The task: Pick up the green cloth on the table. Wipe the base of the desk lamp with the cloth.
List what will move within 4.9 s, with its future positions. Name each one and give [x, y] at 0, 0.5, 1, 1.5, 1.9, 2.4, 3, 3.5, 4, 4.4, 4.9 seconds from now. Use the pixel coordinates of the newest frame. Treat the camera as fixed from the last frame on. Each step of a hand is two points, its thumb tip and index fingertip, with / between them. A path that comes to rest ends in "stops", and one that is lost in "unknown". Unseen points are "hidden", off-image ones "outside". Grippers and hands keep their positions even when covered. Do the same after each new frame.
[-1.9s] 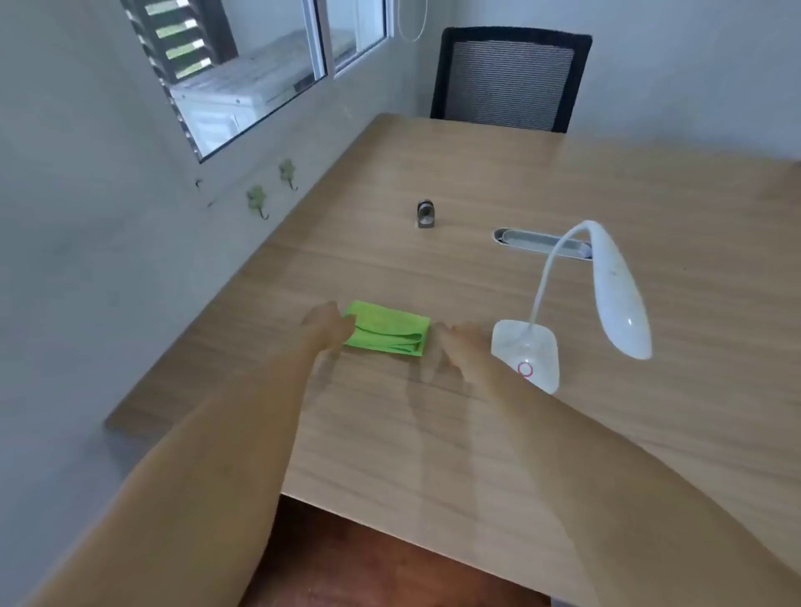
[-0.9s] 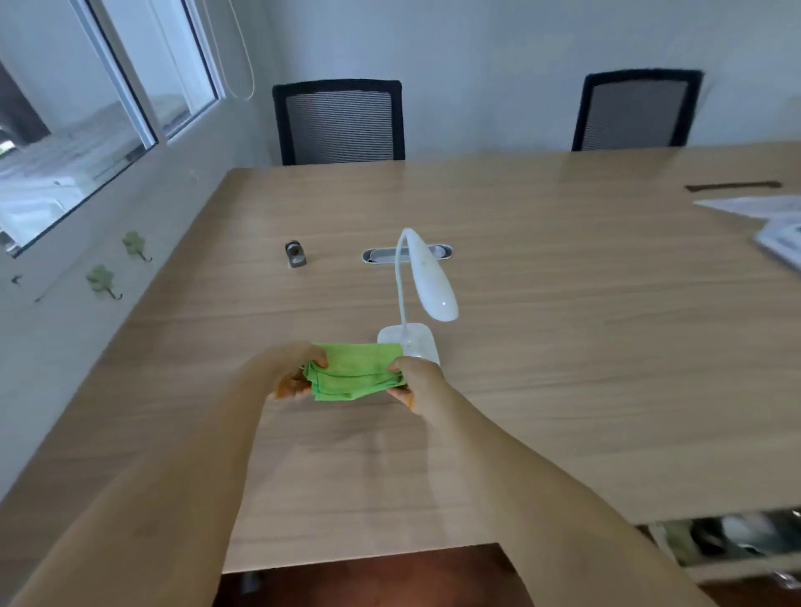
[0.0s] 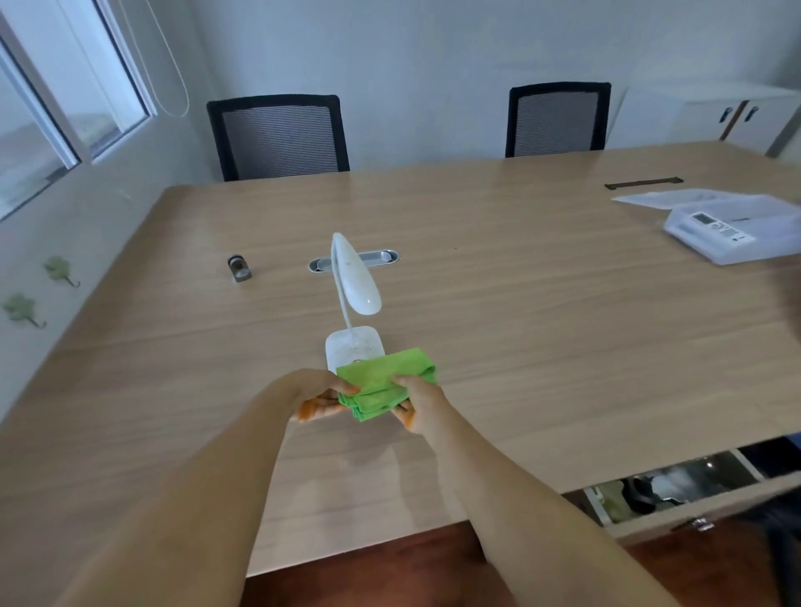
green cloth: [383, 382] [428, 363] [366, 342] [362, 349] [366, 380] [374, 376] [377, 347] [362, 357] [348, 359] [359, 362] [376, 346]
left hand: [359, 396]/[356, 392] [333, 384]/[315, 348] [338, 381]/[330, 351] [337, 384]/[331, 353] [338, 385]/[331, 354] [337, 385]/[330, 354] [342, 382]/[333, 347] [341, 382]/[332, 349] [336, 385]/[329, 356] [337, 383]/[328, 352] [337, 382]/[327, 348]
right hand: [385, 379]/[392, 374] [434, 351]/[429, 355] [386, 350]/[368, 332] [377, 344]/[360, 340] [395, 381]/[364, 382] [403, 375]/[373, 376] [400, 353]/[374, 343] [392, 367]/[363, 360] [374, 372]/[345, 362] [388, 381]/[357, 364] [403, 353]/[377, 335]

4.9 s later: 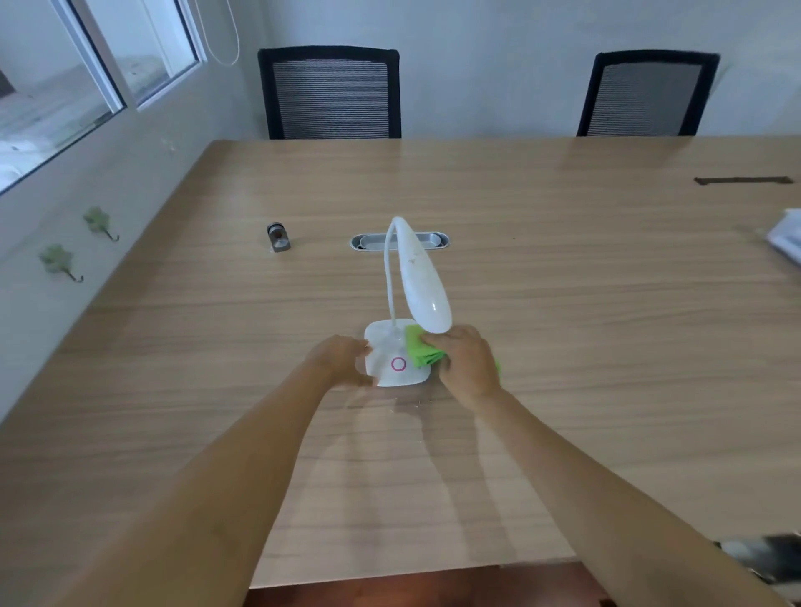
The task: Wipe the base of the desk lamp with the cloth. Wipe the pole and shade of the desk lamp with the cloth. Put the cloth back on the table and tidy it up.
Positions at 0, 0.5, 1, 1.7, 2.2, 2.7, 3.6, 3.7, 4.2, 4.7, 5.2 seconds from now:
green cloth: [423, 348] [472, 286] [416, 253] [418, 281] [427, 284] [438, 362] [477, 387] [475, 386] [426, 372] [375, 385] [348, 323]
left hand: [374, 380]/[366, 339] [376, 273]/[364, 269] [417, 214]/[415, 227] [414, 223]/[412, 233] [414, 220]/[410, 233] [412, 214]/[405, 228] [390, 205]/[392, 229] [377, 234]/[379, 255] [388, 370]/[383, 380] [374, 376]/[375, 373] [329, 340]/[323, 333]
right hand: [452, 360]/[424, 335] [509, 301]/[475, 270] [466, 256]/[409, 235] [468, 281]/[413, 265] [485, 294]/[429, 267] [505, 362]/[442, 345] [504, 392]/[493, 375] [492, 379]/[493, 377] [444, 376]/[448, 359] [408, 380]/[408, 379] [420, 397]/[412, 350]

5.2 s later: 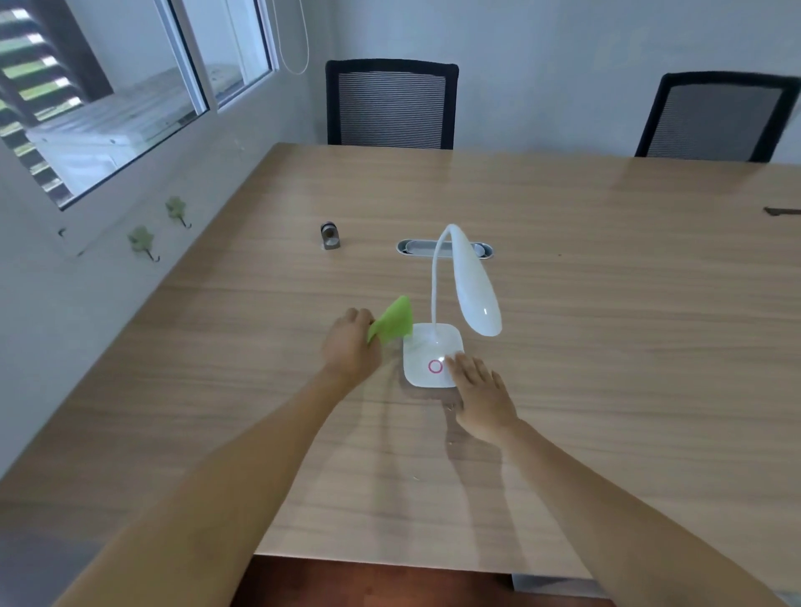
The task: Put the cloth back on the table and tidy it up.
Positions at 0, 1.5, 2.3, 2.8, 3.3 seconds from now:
green cloth: [392, 322] [375, 331] [278, 375] [292, 378] [277, 377]
left hand: [372, 335]/[367, 328] [373, 350]/[371, 331] [246, 388]/[245, 372] [265, 348]/[249, 336] [374, 377]/[352, 356]
right hand: [453, 400]/[450, 354] [459, 390]/[449, 346] [318, 372]/[318, 364] [351, 366]/[343, 358] [497, 392]/[509, 370]

